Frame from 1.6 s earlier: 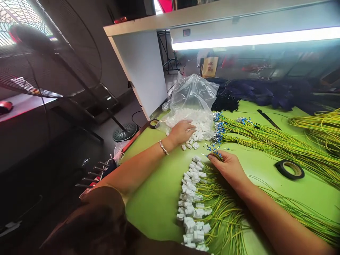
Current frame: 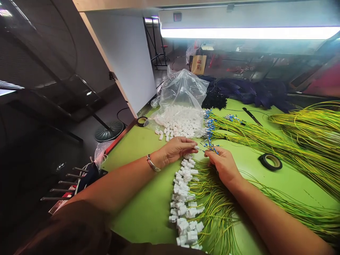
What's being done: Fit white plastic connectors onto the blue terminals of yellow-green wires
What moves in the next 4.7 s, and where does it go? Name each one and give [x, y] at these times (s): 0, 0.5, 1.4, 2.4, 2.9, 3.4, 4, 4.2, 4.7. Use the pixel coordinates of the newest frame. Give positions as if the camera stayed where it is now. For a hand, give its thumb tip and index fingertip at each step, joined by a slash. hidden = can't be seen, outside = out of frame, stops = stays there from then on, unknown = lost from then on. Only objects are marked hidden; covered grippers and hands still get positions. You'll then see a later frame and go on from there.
white plastic connector: [195, 147] [197, 148] [201, 150] [191, 160] hidden hidden hidden hidden hidden
left hand: [198, 146]/[196, 145] [200, 150]/[199, 144] [203, 151]/[198, 132] [190, 146]/[188, 145] [198, 145]/[197, 143] [199, 150]/[200, 143] [201, 151]/[198, 146] stops

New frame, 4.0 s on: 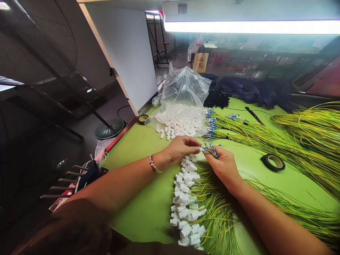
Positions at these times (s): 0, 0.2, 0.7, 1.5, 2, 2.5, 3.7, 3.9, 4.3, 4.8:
bunch of yellow-green wires with blue terminals: [212, 151] [210, 151] [209, 151] [223, 144] [212, 146] [213, 148] [211, 150] [210, 150] [213, 147] [212, 147]
white plastic connector: [201, 149] [200, 150] [199, 150] [207, 175] hidden hidden hidden hidden hidden hidden
white plastic connector: hidden hidden hidden hidden [177, 141] [190, 145] [201, 151] [201, 152] [200, 159] hidden
left hand: [203, 151]/[200, 146] [203, 151]/[198, 148] [202, 152]/[198, 148] [203, 175]/[210, 177] [175, 143]/[180, 142] [187, 147]/[191, 147] [203, 151]/[201, 152] [204, 153]/[201, 153] [202, 161]/[202, 162] [179, 141]/[183, 140]
right hand: [205, 152]/[211, 159] [203, 152]/[207, 159] [203, 154]/[205, 159] [218, 142]/[216, 142] [207, 150]/[208, 146] [206, 153]/[210, 156] [205, 155]/[209, 159] [204, 155]/[207, 160] [205, 149]/[208, 156] [207, 148]/[209, 149]

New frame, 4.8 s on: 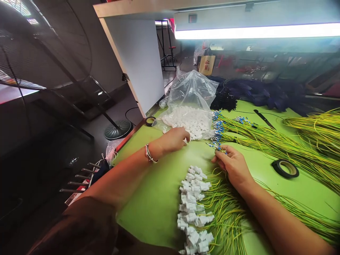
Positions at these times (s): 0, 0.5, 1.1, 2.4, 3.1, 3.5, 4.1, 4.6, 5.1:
bunch of yellow-green wires with blue terminals: [220, 149] [220, 151] [221, 153] [227, 147] [219, 151] [219, 151] [219, 151] [217, 153] [213, 154]
white plastic connector: [186, 140] [200, 147] [202, 149] [209, 176] hidden hidden hidden hidden hidden
white plastic connector: hidden hidden hidden hidden [189, 139] [196, 138] [202, 149] [205, 152] [206, 153]
left hand: [186, 142]/[189, 142] [201, 147]/[204, 148] [206, 149]/[205, 150] [208, 175]/[212, 175] [184, 141]/[187, 143] [192, 144]/[199, 140] [205, 146]/[203, 147] [206, 148]/[205, 150] [211, 150]/[205, 152]
right hand: [214, 151]/[216, 152] [213, 153]/[213, 156] [213, 156]/[215, 161] [220, 146]/[220, 152] [212, 153]/[215, 160] [212, 152]/[215, 158] [213, 155]/[214, 160] [210, 156]/[209, 160] [209, 157]/[209, 164]

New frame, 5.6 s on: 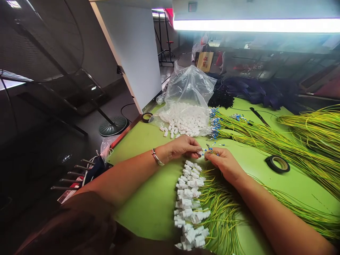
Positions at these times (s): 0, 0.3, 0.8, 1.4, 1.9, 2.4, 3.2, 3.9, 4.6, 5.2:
bunch of yellow-green wires with blue terminals: [210, 150] [213, 149] [213, 148] [217, 144] [217, 146] [218, 149] [214, 149] [214, 148] [219, 146] [216, 146]
white plastic connector: [201, 152] [203, 149] [203, 150] [195, 156] [195, 156] [195, 156] [195, 156] [195, 156] hidden hidden
white plastic connector: hidden hidden hidden [188, 135] [192, 136] [201, 147] [204, 148] [203, 149] [206, 166] [199, 158]
left hand: [207, 151]/[201, 152] [205, 146]/[201, 148] [208, 149]/[202, 151] [195, 138]/[192, 137] [191, 138]/[195, 138] [203, 145]/[202, 145] [204, 151]/[200, 146] [205, 151]/[200, 147] [202, 168]/[207, 168] [193, 138]/[194, 138]
right hand: [206, 154]/[207, 160] [206, 152]/[208, 160] [206, 151]/[208, 159] [213, 147]/[215, 151] [212, 148]/[215, 152] [210, 151]/[213, 155] [206, 153]/[214, 160] [208, 150]/[212, 156] [212, 147]/[215, 152] [210, 147]/[213, 151]

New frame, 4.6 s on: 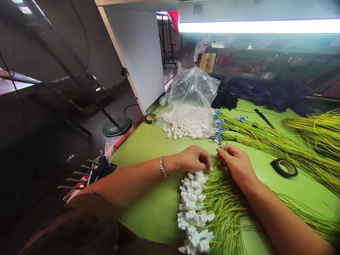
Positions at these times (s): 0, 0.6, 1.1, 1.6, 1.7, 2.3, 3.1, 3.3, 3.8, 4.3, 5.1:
bunch of yellow-green wires with blue terminals: [223, 148] [220, 148] [220, 150] [219, 150] [219, 150] [219, 150] [218, 150] [219, 150] [216, 150] [223, 147] [222, 149]
white plastic connector: [210, 169] [203, 160] [203, 160] [203, 160] [203, 160] hidden hidden hidden hidden hidden hidden
white plastic connector: hidden [197, 137] [199, 140] [208, 149] [207, 149] [209, 150] [212, 153] [210, 151] [209, 151] [213, 171] [204, 158]
left hand: [206, 171]/[210, 171] [196, 140]/[198, 140] [201, 141]/[203, 139] [209, 151]/[210, 149] [209, 151]/[210, 149] [211, 151]/[209, 148] [213, 155]/[211, 152] [212, 153]/[209, 149] [213, 153]/[209, 149] [212, 173]/[216, 171] [200, 140]/[203, 139]

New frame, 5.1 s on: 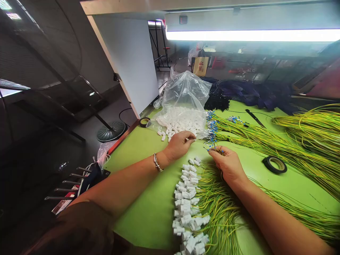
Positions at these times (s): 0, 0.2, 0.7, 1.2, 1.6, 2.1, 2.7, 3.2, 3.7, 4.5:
bunch of yellow-green wires with blue terminals: [215, 149] [217, 151] [214, 152] [212, 153] [210, 154] [210, 154] [209, 155] [220, 146] [214, 147] [214, 151]
white plastic connector: [188, 140] [199, 148] [200, 150] [200, 153] [200, 153] [201, 153] [202, 156] [206, 179] [196, 161] [196, 161]
white plastic connector: hidden hidden hidden hidden hidden hidden hidden hidden [188, 135] [198, 147]
left hand: [194, 141]/[197, 141] [203, 146]/[203, 146] [205, 147]/[201, 152] [205, 151]/[201, 154] [205, 153]/[201, 157] [205, 151]/[201, 154] [204, 154]/[202, 157] [207, 180]/[209, 179] [188, 137]/[188, 139] [200, 149]/[200, 145]
right hand: [208, 150]/[211, 153] [209, 152]/[211, 153] [208, 155]/[210, 158] [207, 154]/[210, 160] [206, 156]/[208, 161] [207, 156]/[210, 161] [207, 159]/[208, 162] [212, 147]/[212, 151] [208, 149]/[209, 146] [208, 152]/[211, 157]

